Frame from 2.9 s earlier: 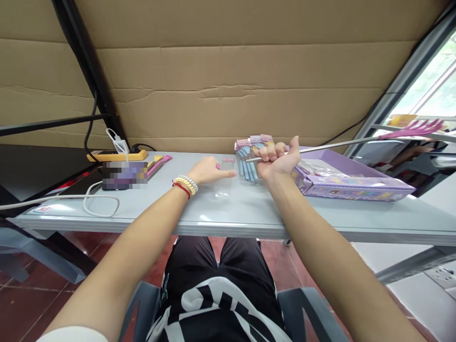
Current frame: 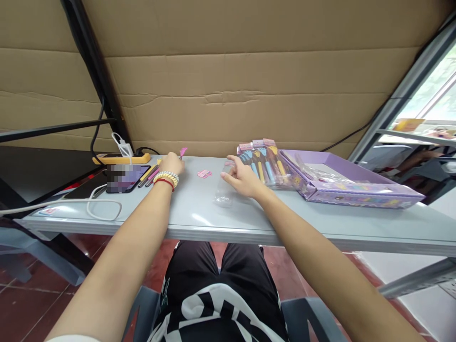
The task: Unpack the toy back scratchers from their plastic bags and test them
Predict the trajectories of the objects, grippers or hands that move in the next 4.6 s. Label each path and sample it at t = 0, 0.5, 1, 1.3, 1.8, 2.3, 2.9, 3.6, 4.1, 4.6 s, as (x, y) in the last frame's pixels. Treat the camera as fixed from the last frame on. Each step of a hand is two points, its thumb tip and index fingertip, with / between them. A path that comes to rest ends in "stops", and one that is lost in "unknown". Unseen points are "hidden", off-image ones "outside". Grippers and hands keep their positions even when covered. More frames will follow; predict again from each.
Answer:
pink telescopic back scratcher: (176, 161) (168, 169) (166, 168) (165, 172) stops
clear plastic bag: (225, 189) (225, 189) (225, 189) (225, 189) (227, 187) (208, 223) (208, 236) (195, 232) (197, 229) (211, 228)
pink paper label: (230, 165) (230, 165) (230, 165) (230, 165) (230, 165) (230, 181) (227, 183) (230, 179) (227, 177) (217, 175)
left hand: (184, 161)/(180, 163) (174, 169)/(168, 166) (171, 167)/(166, 165) (196, 167)/(194, 163) (231, 193)/(230, 184) (225, 190)/(229, 181) (225, 191)/(229, 178) (225, 178)/(228, 173) (224, 174)/(231, 164) (221, 178)/(221, 162)
right hand: (222, 174)/(226, 159) (221, 179)/(221, 175) (222, 178)/(224, 182) (233, 167)/(233, 175) (236, 175)/(235, 179) (234, 180)/(232, 177) (236, 185)/(228, 181) (236, 168)/(239, 163) (232, 173)/(231, 175) unknown

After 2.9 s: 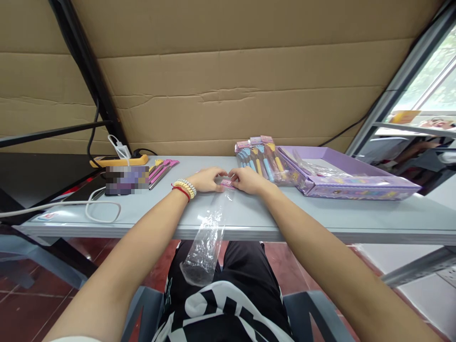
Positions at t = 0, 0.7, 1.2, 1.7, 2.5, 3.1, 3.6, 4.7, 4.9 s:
clear plastic bag: (209, 235) (195, 231) (197, 228) (212, 226) (213, 224) (217, 226) (210, 237) (198, 254) (196, 254)
pink paper label: (227, 181) (229, 177) (226, 176) (216, 174) (203, 172) hidden hidden hidden hidden
left hand: (225, 190)/(228, 176) (224, 176)/(227, 171) (223, 173)/(229, 162) (220, 177)/(219, 160) (198, 172)/(196, 166) (218, 173)/(217, 172) (218, 180)/(219, 176) (221, 189)/(222, 184) (221, 189)/(221, 186)
right hand: (235, 183)/(228, 179) (234, 166)/(238, 161) (230, 171)/(230, 173) unknown

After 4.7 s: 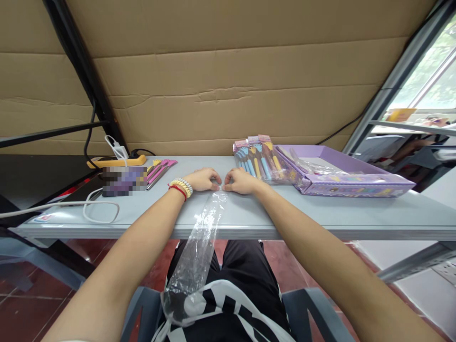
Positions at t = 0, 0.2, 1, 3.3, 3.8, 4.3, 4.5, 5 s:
clear plastic bag: (197, 254) (194, 253) (227, 179) hidden (322, 166) stops
left hand: (219, 188)/(220, 184) (219, 189)/(219, 186) (192, 149)/(190, 148) (206, 157)/(204, 157) (208, 159)/(206, 160) (209, 166)/(209, 168) (209, 168)/(209, 170) (210, 170)/(209, 172)
right hand: (223, 189)/(225, 187) (223, 189)/(225, 186) (224, 178)/(222, 164) unknown

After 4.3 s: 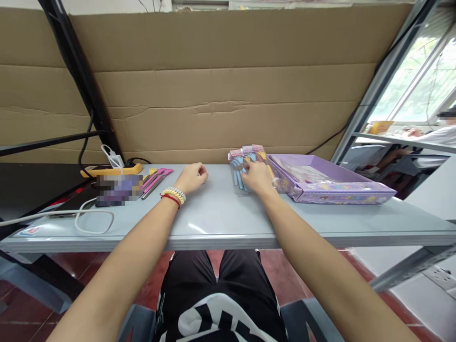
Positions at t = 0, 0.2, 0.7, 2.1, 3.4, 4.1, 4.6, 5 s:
blue telescopic back scratcher: (242, 166) (242, 166) (242, 168) (199, 161) (252, 153) (218, 160) (214, 163) (212, 169)
blue handle sleeve: hidden hidden hidden (217, 170) (254, 161) (227, 170) (225, 172) (222, 181)
clear plastic bag with pink header: (242, 171) (242, 171) (243, 171) (193, 158) hidden (191, 163) (207, 188) (207, 188)
left hand: (205, 175)/(205, 176) (205, 176)/(205, 178) (206, 179)/(206, 181) (201, 154)/(200, 161) unknown
right hand: (245, 173)/(243, 171) (248, 176)/(253, 173) (245, 178)/(248, 178) (224, 177)/(223, 176) (249, 157)/(249, 160) (219, 185)/(226, 182) (218, 178)/(229, 183) (215, 183)/(227, 192)

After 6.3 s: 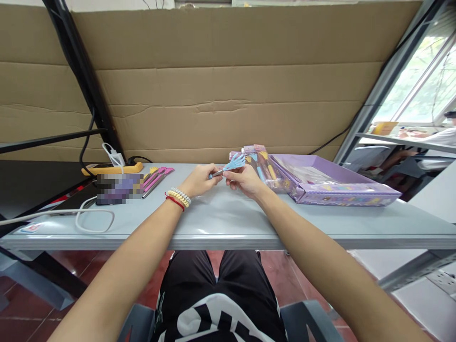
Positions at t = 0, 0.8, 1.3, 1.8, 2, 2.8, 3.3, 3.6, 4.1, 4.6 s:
blue telescopic back scratcher: (224, 170) (235, 162) (245, 156) (259, 139) (267, 138) (277, 144) (293, 148) (313, 145) (296, 123) (282, 115)
blue handle sleeve: (212, 176) (211, 176) (201, 173) (214, 175) (220, 176) (216, 173) hidden hidden hidden hidden
left hand: (220, 177)/(218, 180) (222, 178)/(211, 182) (211, 175)/(207, 179) (226, 175)/(221, 176) (236, 184)/(229, 179) (235, 189)/(220, 178) (233, 178)/(211, 183) (191, 163)/(192, 172) (174, 180)/(172, 176) unknown
right hand: (223, 173)/(225, 172) (240, 153)/(243, 161) (271, 137)/(270, 148) (221, 143)/(233, 161) (227, 146)/(242, 162) (225, 149)/(238, 165) (259, 137)/(257, 162) (282, 132)/(272, 158) (252, 135)/(257, 158) (243, 137)/(248, 159)

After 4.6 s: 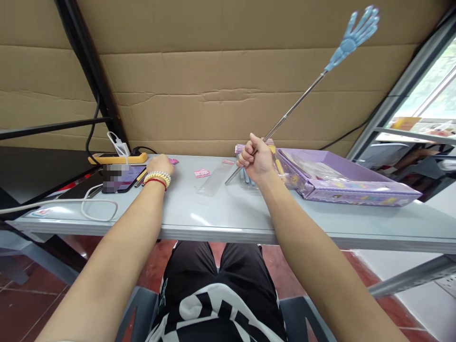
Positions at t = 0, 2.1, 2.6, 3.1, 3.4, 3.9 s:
blue telescopic back scratcher: (297, 103) (182, 170) (178, 169) (174, 167) (170, 172) (170, 172)

